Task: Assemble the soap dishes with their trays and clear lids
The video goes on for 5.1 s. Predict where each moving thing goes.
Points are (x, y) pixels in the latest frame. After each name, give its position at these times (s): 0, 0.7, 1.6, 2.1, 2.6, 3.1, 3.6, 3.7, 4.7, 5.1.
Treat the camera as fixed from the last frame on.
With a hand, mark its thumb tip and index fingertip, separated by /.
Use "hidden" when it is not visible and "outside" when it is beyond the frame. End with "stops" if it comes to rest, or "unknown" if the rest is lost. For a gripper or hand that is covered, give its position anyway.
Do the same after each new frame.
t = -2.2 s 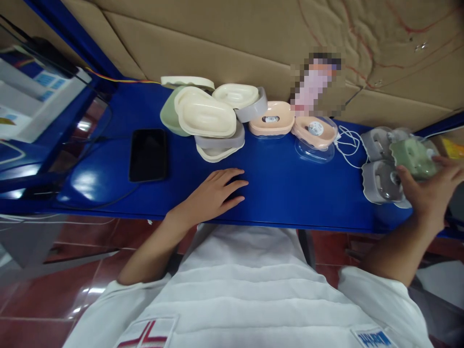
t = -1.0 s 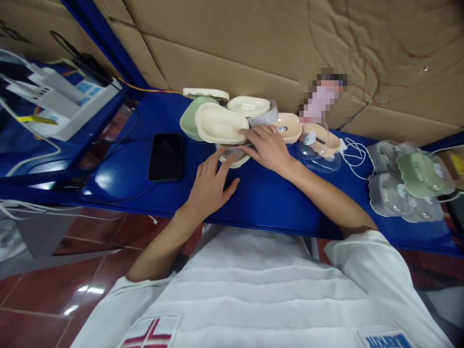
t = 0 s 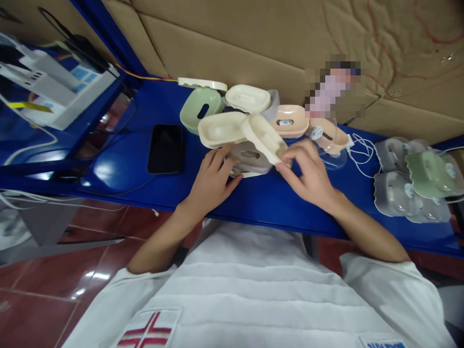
cream oval tray: (264, 138) (253, 158) stops
cream oval tray: (221, 130) (212, 154) stops
cream oval tray: (250, 173) (282, 210) hidden hidden hidden hidden hidden hidden hidden hidden
grey slotted soap dish: (250, 158) (271, 185) (276, 197) (275, 198) (272, 197) (278, 202) (274, 194) stops
clear plastic lid: (321, 136) (321, 136) (321, 136) (321, 136) (321, 136) (321, 142) (309, 162) (282, 183) (275, 190) (278, 189)
left hand: (240, 174)/(242, 162) (259, 203)/(258, 199) (261, 212)/(264, 208) (259, 211)/(267, 208) (252, 200)/(258, 191) (264, 217)/(269, 210) (258, 206)/(268, 178) (258, 204)/(266, 174) (257, 204)/(270, 188) (257, 203)/(270, 186)
right hand: (278, 168)/(278, 166) (282, 219)/(286, 208) (280, 221)/(278, 210) (279, 222)/(279, 200) (279, 223)/(275, 201) (297, 155)/(318, 129) (315, 187)/(315, 159) (295, 204)/(292, 178) (274, 217)/(272, 196) (273, 214)/(275, 190)

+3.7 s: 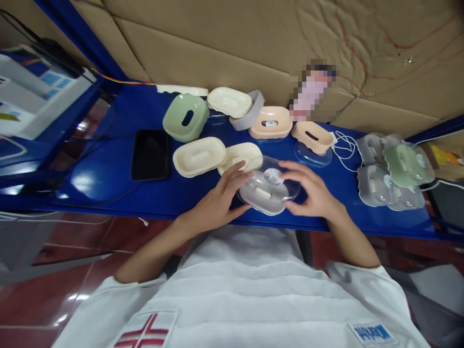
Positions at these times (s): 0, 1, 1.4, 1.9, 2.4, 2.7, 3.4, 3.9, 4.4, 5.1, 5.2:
grey slotted soap dish: (262, 194) (263, 194) (265, 192) (398, 179) (456, 154) (398, 130) (343, 145) (365, 139) (352, 138) (355, 135) (350, 136)
clear plastic lid: (270, 181) (264, 188) (266, 187) (403, 173) (460, 149) (401, 125) (346, 141) (368, 135) (355, 134) (358, 131) (353, 132)
left hand: (249, 204)/(254, 173) (248, 203)/(259, 186) (248, 203)/(259, 185) (249, 206)/(258, 194) (249, 206)/(256, 198) stops
right hand: (285, 201)/(280, 176) (266, 216)/(262, 195) (265, 212)/(265, 188) (358, 198)/(415, 180) (444, 162)/outside (382, 142)/(416, 116) (331, 157)/(350, 139) (351, 154)/(365, 133) (345, 149)/(361, 130) (350, 150)/(360, 130) (344, 151)/(357, 133)

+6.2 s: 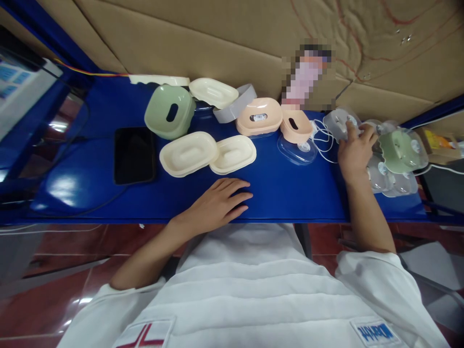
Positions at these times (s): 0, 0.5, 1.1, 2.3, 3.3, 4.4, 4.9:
cream oval tray: (234, 155) (234, 155) (234, 155) (243, 168) hidden hidden hidden
peach slotted soap dish: (297, 125) (297, 125) (297, 125) (293, 123) (261, 186) (257, 184) (254, 184)
clear plastic lid: (297, 151) (297, 151) (297, 151) (297, 151) (297, 151) (284, 163) (255, 179)
left hand: (246, 206)/(252, 198) (247, 206)/(252, 198) (246, 206)/(251, 198) (232, 190)/(245, 190) (241, 198)/(253, 189) (242, 199)/(247, 172) (242, 199)/(248, 174)
right hand: (340, 142)/(347, 122) (344, 153)/(356, 133) (337, 150)/(343, 144) (286, 142)/(291, 123) (275, 213)/(269, 201) (287, 180)/(287, 158) (265, 200)/(257, 184)

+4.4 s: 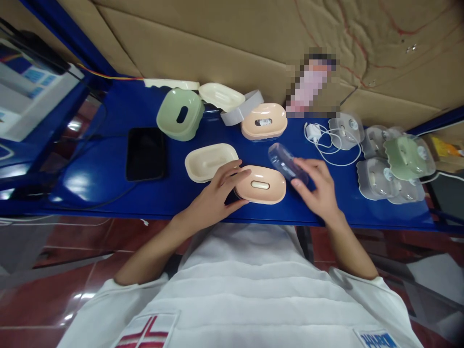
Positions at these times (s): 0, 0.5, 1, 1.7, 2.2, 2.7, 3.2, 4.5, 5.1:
cream oval tray: (210, 161) (210, 161) (210, 161) (210, 161) (210, 161) (241, 169) (246, 175) hidden hidden
peach slotted soap dish: (260, 185) (258, 185) (258, 184) (348, 126) (358, 121) (362, 122) stops
clear plastic lid: (288, 163) (260, 179) (260, 181) (352, 122) (362, 117) (367, 117) stops
peach slotted soap dish: (264, 122) (264, 122) (264, 122) (264, 122) (264, 122) (264, 122) (262, 122) (250, 174) (250, 174)
clear plastic lid: hidden hidden hidden hidden hidden hidden hidden (266, 128) (253, 170)
left hand: (245, 198)/(252, 173) (246, 199)/(252, 175) (245, 198)/(250, 179) (245, 200)/(253, 172) (239, 190)/(247, 181) (246, 203)/(257, 196) (240, 190)/(246, 183) (243, 191)/(246, 180) (245, 193)/(234, 155)
right hand: (290, 181)/(291, 159) (268, 201)/(261, 184) (265, 204)/(255, 189) (341, 140)/(368, 117) (348, 128)/(372, 115) (314, 138)/(321, 118) (271, 137)/(266, 132) (273, 155)/(273, 133) (261, 196)/(251, 174)

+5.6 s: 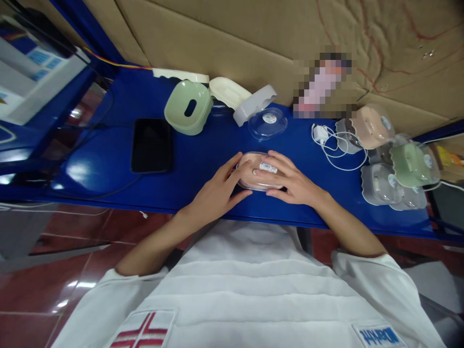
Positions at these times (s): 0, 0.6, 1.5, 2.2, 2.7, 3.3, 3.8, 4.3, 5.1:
peach slotted soap dish: (260, 172) (263, 172) (355, 193) (365, 176) stops
clear plastic lid: (262, 169) (264, 169) (361, 191) (369, 174) stops
clear plastic lid: (268, 123) (268, 123) (268, 123) (268, 123) (283, 137) (313, 143) stops
cream oval tray: (229, 92) (229, 92) (229, 92) (229, 92) (236, 89) (246, 133) (266, 161) (266, 161) (259, 161)
grey slotted soap dish: (254, 104) (254, 104) (254, 104) (254, 104) (254, 104) (279, 124) (286, 119) (265, 138) (259, 145)
left hand: (251, 192)/(252, 161) (249, 191)/(253, 162) (250, 193)/(255, 177) (248, 193)/(255, 179) (229, 116)/(243, 87) (255, 150)/(264, 146) (268, 153)/(280, 144) (260, 149)/(260, 136) (243, 158)/(248, 155)
right hand: (265, 193)/(254, 175) (267, 193)/(261, 162) (338, 195)/(367, 188) (283, 174)/(282, 151) (273, 159)/(273, 141) (273, 156)/(278, 127) (306, 134)/(293, 126) (273, 169)/(273, 136) (267, 163)/(258, 154)

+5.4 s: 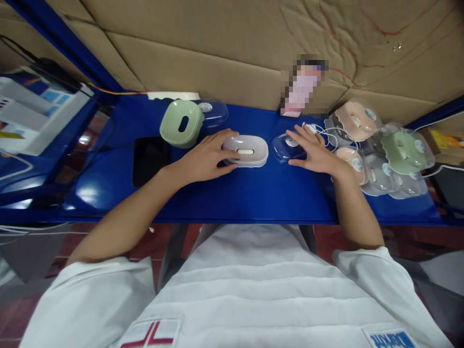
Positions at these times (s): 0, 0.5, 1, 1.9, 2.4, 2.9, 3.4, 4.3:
clear plastic lid: (289, 147) (249, 156) (250, 153) (401, 158) (376, 157) stops
grey slotted soap dish: (246, 151) (248, 160) (248, 157) (396, 162) (371, 161) stops
green slotted soap dish: (182, 123) (182, 123) (182, 123) (191, 117) (187, 119) (247, 158) (262, 142) (256, 164)
cream oval tray: (173, 96) (173, 96) (173, 96) (173, 96) (173, 96) (173, 96) (233, 149) hidden
left hand: (234, 165)/(239, 160) (245, 176)/(248, 139) (245, 174)/(247, 142) (218, 136)/(206, 103) (209, 133)/(195, 119) (226, 143)/(232, 130) (240, 172)/(253, 163) (243, 174)/(249, 168)
right hand: (284, 163)/(283, 133) (257, 172)/(249, 152) (259, 169)/(247, 153) (369, 176)/(422, 158) (353, 170)/(412, 152) (258, 177)/(248, 157) (267, 158)/(263, 148) (268, 185)/(261, 172)

